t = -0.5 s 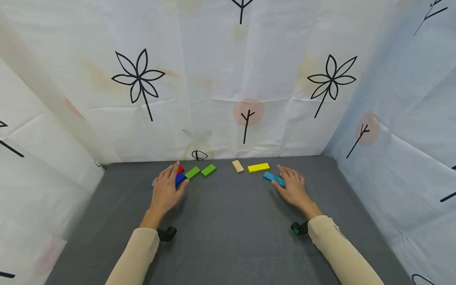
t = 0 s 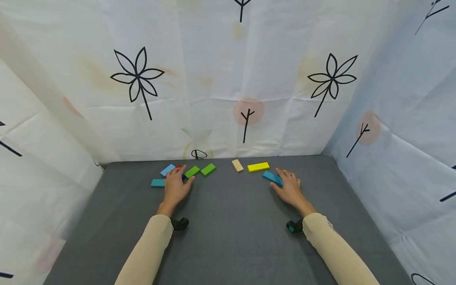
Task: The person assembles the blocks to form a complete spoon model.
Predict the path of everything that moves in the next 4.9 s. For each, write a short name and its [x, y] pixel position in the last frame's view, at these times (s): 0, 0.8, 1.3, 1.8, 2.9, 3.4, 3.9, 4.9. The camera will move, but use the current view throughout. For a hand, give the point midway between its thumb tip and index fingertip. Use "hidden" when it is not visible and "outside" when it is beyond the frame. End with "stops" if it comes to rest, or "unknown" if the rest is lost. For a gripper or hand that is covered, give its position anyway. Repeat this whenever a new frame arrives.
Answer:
long cyan-blue block: [273, 178] [272, 180] [272, 182] [271, 184] [241, 193] [227, 201] stops
right hand: [274, 177] [273, 181] [271, 184] [270, 184] [239, 193] [224, 200] stops

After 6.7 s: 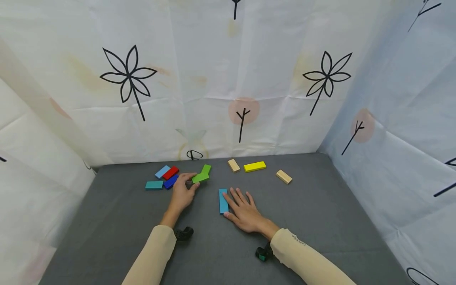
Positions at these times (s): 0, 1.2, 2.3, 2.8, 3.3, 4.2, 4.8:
green block: [200, 178] [221, 184] stops
left hand: [197, 180] [216, 185] [217, 187] [219, 188] [222, 193] unknown

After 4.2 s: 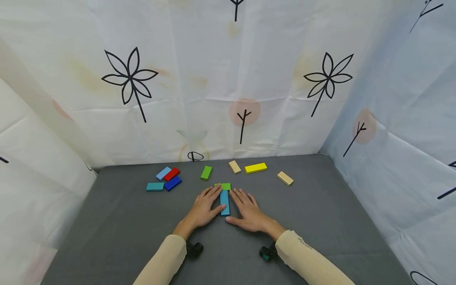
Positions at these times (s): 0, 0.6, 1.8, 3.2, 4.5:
natural wood block: [285, 178] [285, 178] [281, 182] [237, 220] [227, 225]
right hand: [228, 205] [262, 182] [280, 183] [233, 222] [223, 227]

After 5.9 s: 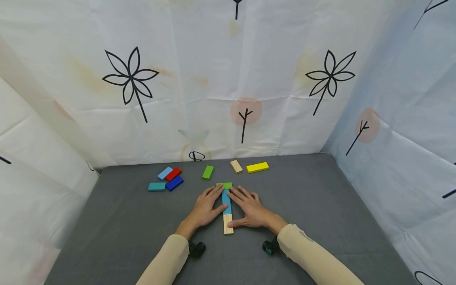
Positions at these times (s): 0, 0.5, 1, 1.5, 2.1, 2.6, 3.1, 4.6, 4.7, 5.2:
green block: [208, 173] [208, 173] [208, 173] [208, 173] [208, 173] [208, 173] [209, 174] [208, 196] [209, 200] [219, 228]

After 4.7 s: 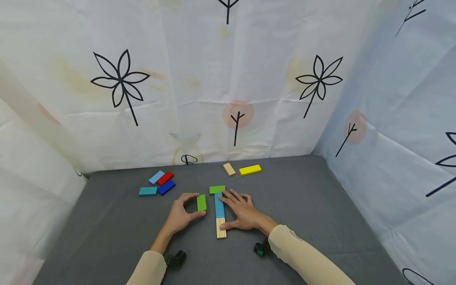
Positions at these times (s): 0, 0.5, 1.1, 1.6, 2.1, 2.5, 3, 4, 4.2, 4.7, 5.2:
green block: [202, 203] [212, 232] [220, 248] stops
left hand: [201, 204] [213, 233] [220, 248] [221, 252] [221, 253] [221, 252] stops

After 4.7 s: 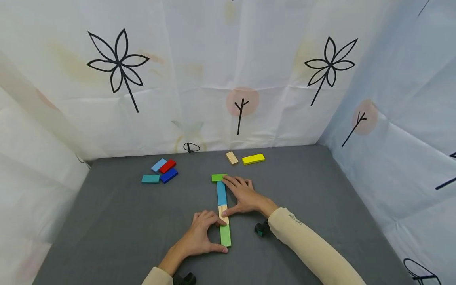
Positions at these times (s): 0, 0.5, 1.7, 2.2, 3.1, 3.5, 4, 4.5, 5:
left hand: [226, 240] [226, 240] [226, 240] [226, 240] [220, 230] [183, 190] [167, 178] [199, 182] [218, 191]

